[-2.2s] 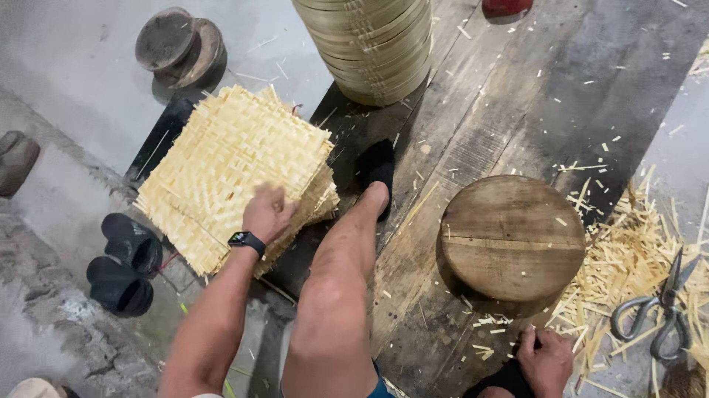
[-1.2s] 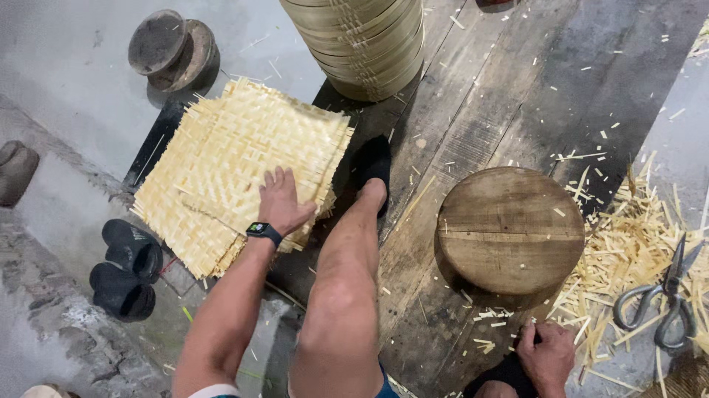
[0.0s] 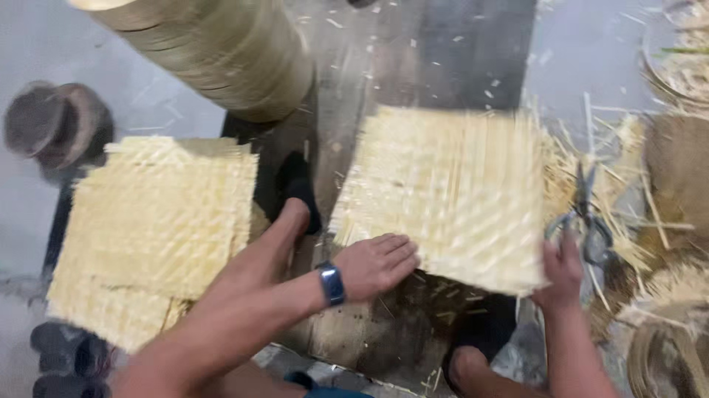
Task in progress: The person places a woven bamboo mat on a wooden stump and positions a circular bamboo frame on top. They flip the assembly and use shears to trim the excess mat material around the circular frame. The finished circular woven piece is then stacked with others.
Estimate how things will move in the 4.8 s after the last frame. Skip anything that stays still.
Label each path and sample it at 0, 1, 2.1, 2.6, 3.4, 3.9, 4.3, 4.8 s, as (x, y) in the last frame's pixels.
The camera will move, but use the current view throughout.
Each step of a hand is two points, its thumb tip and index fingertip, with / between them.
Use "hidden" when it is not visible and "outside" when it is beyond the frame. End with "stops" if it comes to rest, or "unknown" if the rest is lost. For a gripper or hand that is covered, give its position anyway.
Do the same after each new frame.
woven bamboo mat: (443, 197) (439, 201) (432, 199) (422, 206) (439, 201) stops
thin bamboo hoop: hidden outside outside outside outside (558, 127) (458, 241) (457, 173)
left hand: (394, 271)/(414, 253) (378, 207)/(369, 206) (375, 210)/(363, 209) (359, 216)/(350, 216) (353, 198)/(330, 166) (429, 80)/(449, 99) (383, 182)/(372, 210) (358, 183)/(370, 200)
right hand: (526, 235)/(519, 240) (433, 234)/(444, 203) (434, 237)/(441, 205) outside (669, 76)/(672, 73) outside/(696, 102) (556, 161)/(559, 195) (583, 195)/(547, 186)

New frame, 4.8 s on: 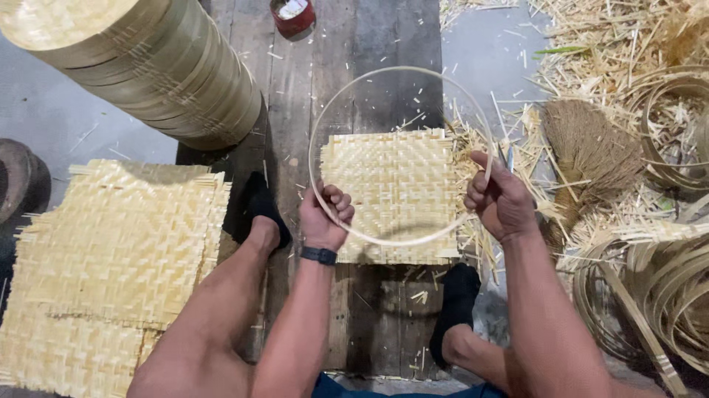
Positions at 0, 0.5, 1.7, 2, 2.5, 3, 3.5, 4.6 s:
thin bamboo hoop: (401, 155) (398, 214) (392, 200) (392, 199) (392, 205) (397, 192) (395, 192) (393, 202)
left hand: (317, 179)/(330, 192) (320, 161)/(322, 178) (337, 202)/(331, 203) (337, 203)/(332, 204) (338, 204)/(331, 202) (386, 148)/(388, 143) (387, 144)/(383, 153) (383, 150)/(375, 162)
right hand: (498, 156)/(472, 155) (464, 174)/(454, 164) (449, 196)/(455, 193) (449, 198)/(456, 194) (449, 202)/(456, 196) (367, 250)/(370, 217) (402, 144)/(404, 148) (425, 152)/(427, 167)

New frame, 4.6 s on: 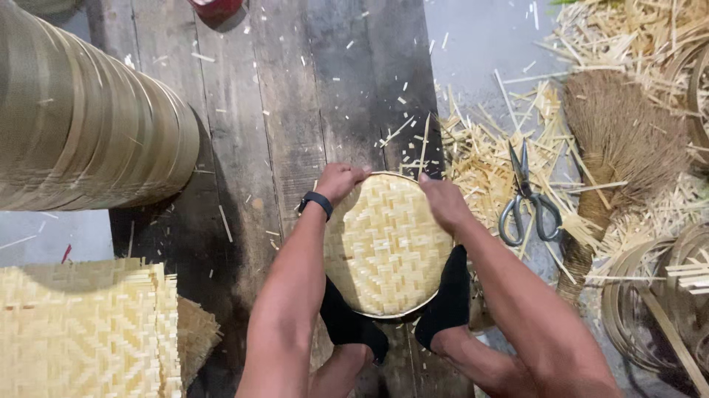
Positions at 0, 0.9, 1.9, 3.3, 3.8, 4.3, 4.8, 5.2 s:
woven bamboo mat: (387, 243) (384, 247) (371, 250) (381, 263) stops
thin bamboo hoop: (387, 244) (385, 247) (368, 246) (379, 261) stops
round wooden block: hidden hidden (368, 250) (379, 261) stops
metal shears: (525, 193) (525, 193) (525, 193) (480, 273) (463, 250) (468, 247) (468, 243) (467, 241)
left hand: (368, 169)/(359, 184) (322, 195)/(325, 205) (279, 257)/(299, 238) (422, 265)/(393, 229) (422, 281)/(403, 237) (406, 299)/(418, 253) (419, 276)/(377, 245) (413, 289)/(390, 250)
right hand: (423, 173)/(425, 186) (376, 177)/(388, 167) (465, 248)/(446, 246) (476, 286)/(491, 264) (465, 265)/(486, 247) (471, 257)/(485, 251) (473, 261)/(490, 246) (474, 258)/(488, 244)

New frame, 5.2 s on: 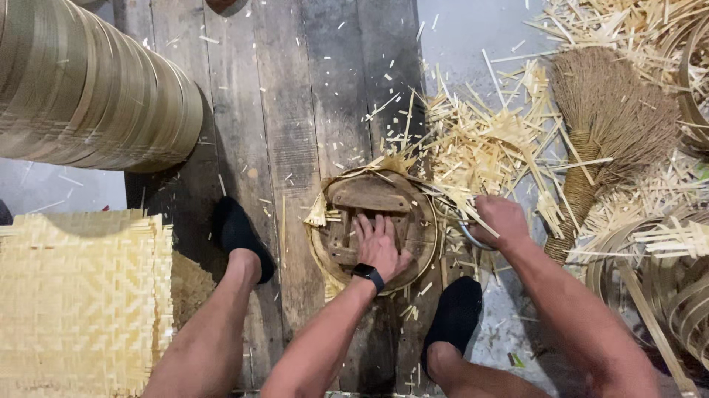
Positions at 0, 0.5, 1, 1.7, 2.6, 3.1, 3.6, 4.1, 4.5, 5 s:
woven bamboo mat: (377, 232) (381, 237) (375, 237) (379, 236) (379, 237) (377, 236) (378, 236) (372, 240) (374, 244) (375, 249)
thin bamboo hoop: (377, 232) (381, 237) (375, 237) (379, 236) (379, 237) (377, 236) (378, 236) (372, 240) (374, 244) (375, 249)
round wooden block: (377, 232) (381, 237) (375, 237) (379, 236) (379, 237) (377, 236) (378, 236) (372, 240) (374, 244) (375, 249)
metal shears: (456, 206) (440, 206) (452, 210) (446, 202) (442, 195) (441, 210) (447, 207) (446, 205) (451, 201) (506, 164)
left hand: (406, 254)/(384, 218) (390, 261)/(397, 231) (381, 262)/(394, 235) (409, 266)/(399, 211) (427, 256)/(392, 220) (420, 264)/(394, 224) (407, 279)/(398, 233) (381, 290)/(394, 247) (367, 291)/(393, 258) (363, 300)/(391, 266)
right hand: (465, 224)/(479, 211) (450, 222)/(471, 211) (464, 226)/(475, 219) (454, 215)/(472, 202) (458, 208)/(464, 196) (445, 223)/(464, 204) (463, 211)/(472, 211) (456, 221)/(470, 210) (461, 205)/(473, 202) (492, 180)/(511, 194)

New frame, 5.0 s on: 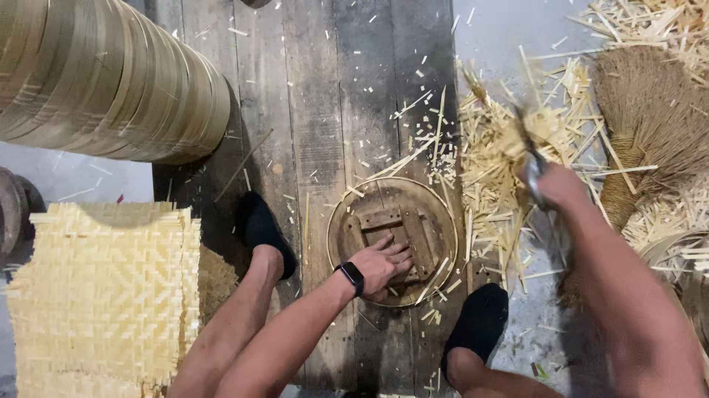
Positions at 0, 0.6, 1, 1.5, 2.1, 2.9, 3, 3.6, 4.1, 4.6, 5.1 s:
woven bamboo mat: (392, 242) (388, 242) (391, 241) (389, 249) (393, 244) (404, 222) (403, 216) (390, 212) (349, 198) (376, 202) (388, 197)
thin bamboo hoop: (392, 242) (388, 242) (391, 241) (389, 249) (393, 244) (404, 222) (403, 216) (393, 212) (349, 198) (376, 202) (388, 197)
round wooden block: (392, 242) (389, 241) (391, 242) (390, 248) (392, 245) (403, 226) (403, 220) (401, 219) (462, 265) (434, 250) (410, 237)
metal shears: (532, 157) (583, 119) (509, 177) (506, 183) stops
pile of bamboo scraps: (521, 138) (571, 51) (562, 51) stops
left hand: (380, 293)/(409, 259) (396, 286)/(402, 263) (409, 179)/(401, 171) (416, 185)/(403, 183) (345, 213)/(338, 212) (372, 272)/(369, 272) (381, 274)/(378, 274) (371, 255)/(349, 242) (300, 216)/(298, 208) (305, 167)/(314, 175) (447, 254)/(447, 226)
right hand: (516, 173)/(536, 188) (557, 138)/(576, 152) (505, 216)/(526, 198) (452, 236)/(454, 238) (452, 255)/(455, 252) (466, 240)/(467, 242) (461, 243)/(463, 247) (413, 238)/(428, 204) (522, 243)/(483, 227) (478, 252)/(441, 256) (471, 264)/(456, 268)

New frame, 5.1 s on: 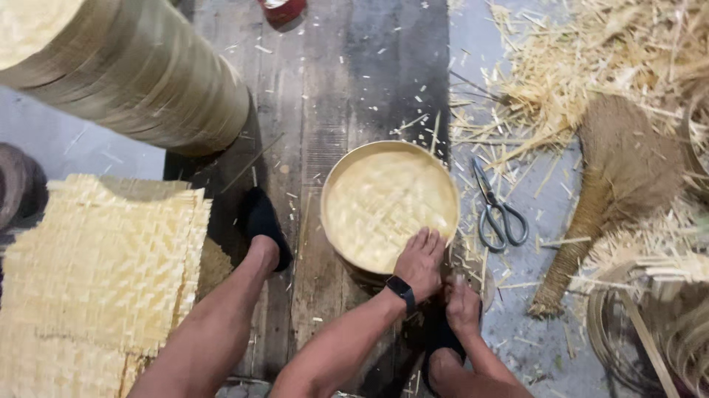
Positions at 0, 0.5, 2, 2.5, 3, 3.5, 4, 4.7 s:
woven bamboo mat: (390, 208) (127, 25) hidden hidden hidden hidden hidden hidden
thin bamboo hoop: (390, 208) (127, 25) hidden hidden hidden hidden hidden hidden
round wooden block: (405, 243) (385, 233) (385, 233) (385, 233) (385, 233) (385, 233) (385, 233) hidden
woven bamboo mat: (116, 260) (116, 260) (130, 271) (246, 219) (400, 233) (396, 228) (422, 237) (384, 231)
left hand: (439, 264)/(441, 238) (160, 85)/(169, 80) (176, 294)/(149, 276) (258, 286)/(264, 264) (348, 248)/(334, 232) (338, 236)/(328, 239) (396, 290)/(394, 284) (273, 177)/(242, 177)
right hand: (459, 279)/(446, 284) (464, 281)/(448, 287) (461, 278)/(450, 285) (471, 260)/(452, 264) (452, 242)/(454, 236) (391, 262)/(394, 232) (399, 269)/(402, 240) (384, 268)/(383, 235)

